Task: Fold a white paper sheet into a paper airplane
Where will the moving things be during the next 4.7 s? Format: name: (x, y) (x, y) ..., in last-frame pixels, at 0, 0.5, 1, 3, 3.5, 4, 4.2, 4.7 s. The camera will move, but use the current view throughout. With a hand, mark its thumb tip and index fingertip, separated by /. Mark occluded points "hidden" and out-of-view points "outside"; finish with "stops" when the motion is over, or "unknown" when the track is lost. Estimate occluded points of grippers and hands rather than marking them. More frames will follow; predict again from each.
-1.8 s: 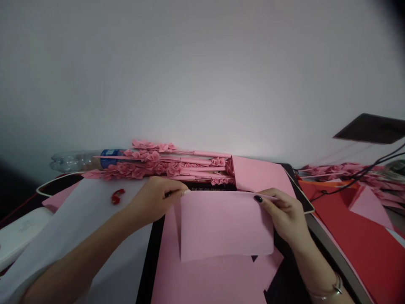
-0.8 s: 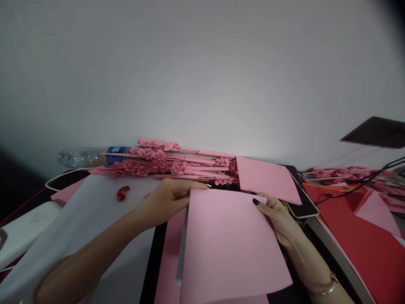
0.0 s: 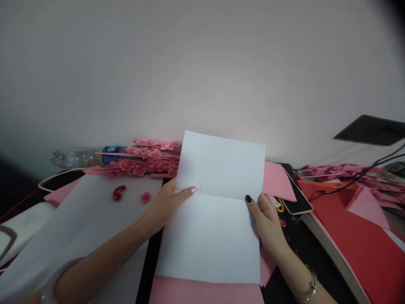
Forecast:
white paper sheet with a center crease: (216, 204) (216, 199) (219, 191) (200, 232) (203, 230) (206, 229) (216, 220) (247, 205)
left hand: (196, 187)/(197, 182) (193, 182)/(187, 164) (193, 194)/(192, 174) (191, 199)/(187, 209) unknown
right hand: (247, 197)/(242, 188) (255, 198)/(257, 177) (254, 199)/(253, 179) (228, 203)/(218, 204) (255, 195)/(249, 187) (236, 201)/(229, 204) (247, 197)/(241, 197) (276, 191)/(275, 190)

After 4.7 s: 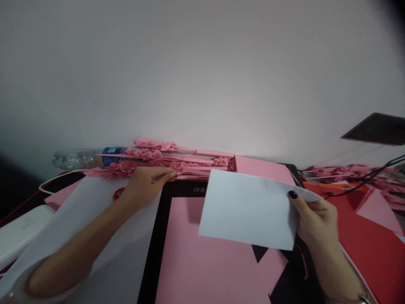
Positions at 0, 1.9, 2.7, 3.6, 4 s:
pink paper sheets with a center crease: hidden (223, 199) (224, 194) (210, 252) (202, 245)
right hand: (281, 194)/(280, 193) (262, 199)/(266, 182) (263, 203)/(264, 187) (228, 218)/(240, 230) (215, 209)/(207, 213)

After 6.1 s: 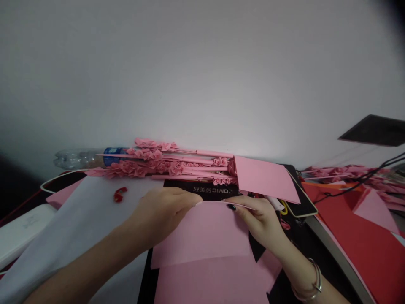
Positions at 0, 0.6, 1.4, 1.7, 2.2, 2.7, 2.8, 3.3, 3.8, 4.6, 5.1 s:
pink paper sheets with a center crease: (206, 231) (226, 220) (230, 236) (229, 242) (225, 249) hidden hidden hidden hidden hidden hidden
white paper sheet with a center crease: hidden hidden (184, 262) (184, 265) (176, 262) (215, 223) (211, 248) (213, 250) (214, 260) (228, 247) (194, 251)
left hand: (192, 200)/(199, 208) (186, 189)/(190, 196) (195, 193)/(204, 174) (194, 194)/(205, 174) (190, 201)/(204, 193) (191, 195)/(185, 202) (194, 209)/(184, 217) (193, 215)/(184, 220) (194, 213)/(195, 227) (180, 183)/(179, 167) (170, 194)/(178, 191)
right hand: (235, 204)/(224, 203) (261, 198)/(254, 197) (259, 196)/(253, 193) (254, 198)/(247, 193) (248, 204)/(242, 200) unknown

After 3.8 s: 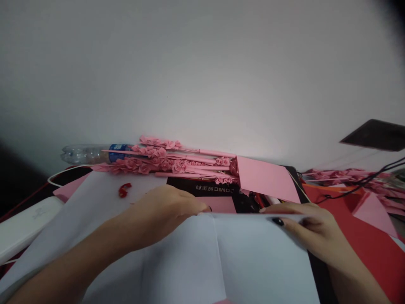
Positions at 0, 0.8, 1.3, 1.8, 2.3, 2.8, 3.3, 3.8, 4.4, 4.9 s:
white paper sheet with a center crease: (218, 253) (231, 243) (197, 247) (196, 246) (197, 249) (196, 250) (195, 251) (196, 246) (213, 221) (216, 221)
left hand: (201, 208)/(200, 222) (184, 180)/(183, 164) (175, 190)/(181, 188) (189, 203)/(194, 192) (187, 203)/(194, 192) (189, 203)/(194, 192) (188, 202)/(194, 192) (187, 203)/(194, 192) (172, 170)/(156, 148) (180, 191)/(185, 189)
right hand: (273, 217)/(266, 216) (261, 202)/(258, 207) (236, 210)/(236, 211) (240, 196)/(239, 203) (239, 206)/(239, 212) (237, 214)/(238, 222) (237, 217)/(241, 226) (237, 200)/(239, 213) (258, 194)/(254, 186) (268, 182)/(255, 181)

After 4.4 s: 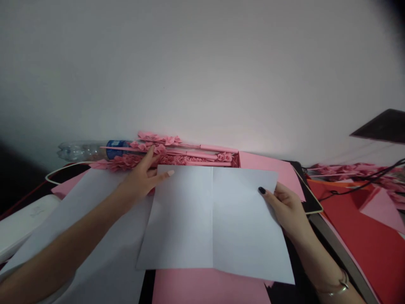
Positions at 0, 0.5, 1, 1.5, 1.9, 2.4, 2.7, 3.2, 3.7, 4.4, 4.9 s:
pink paper sheets with a center crease: hidden hidden (199, 226) (208, 230) (209, 230) (210, 231) (212, 233) (235, 229) (248, 212) (249, 213) (248, 237)
white paper sheet with a center crease: (213, 220) (217, 220) (171, 235) (182, 240) (184, 240) (185, 241) (186, 241) (207, 237) (192, 229) (185, 223) (132, 228)
left hand: (170, 167)/(154, 143) (179, 189)/(184, 186) (180, 191)/(196, 187) (194, 192)/(203, 195) (194, 191)/(198, 210) (194, 189)/(196, 209) (194, 191)/(201, 204) (201, 205)/(194, 222) (177, 199)/(179, 201) (170, 198)/(173, 196) (120, 194)/(110, 169)
right hand: (261, 191)/(256, 183) (272, 179)/(258, 178) (210, 225)/(209, 190) (212, 221)/(214, 188) stops

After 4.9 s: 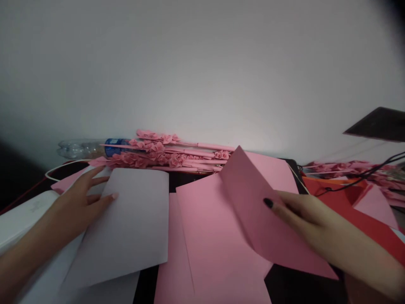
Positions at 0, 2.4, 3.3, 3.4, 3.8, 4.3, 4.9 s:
pink paper sheets with a center crease: (240, 228) (210, 204) (245, 186) (242, 192) (230, 217) (222, 216) (221, 217)
white paper sheet with a center crease: (130, 224) (118, 210) stops
left hand: (118, 190)/(109, 166) (202, 176)/(207, 185) (168, 160)/(168, 164) (169, 162)/(171, 159) (181, 175)/(187, 157) (185, 180)/(191, 164) (188, 189)/(190, 170)
right hand: (270, 204)/(268, 216) (248, 182)/(245, 183) (285, 170)/(284, 173) unknown

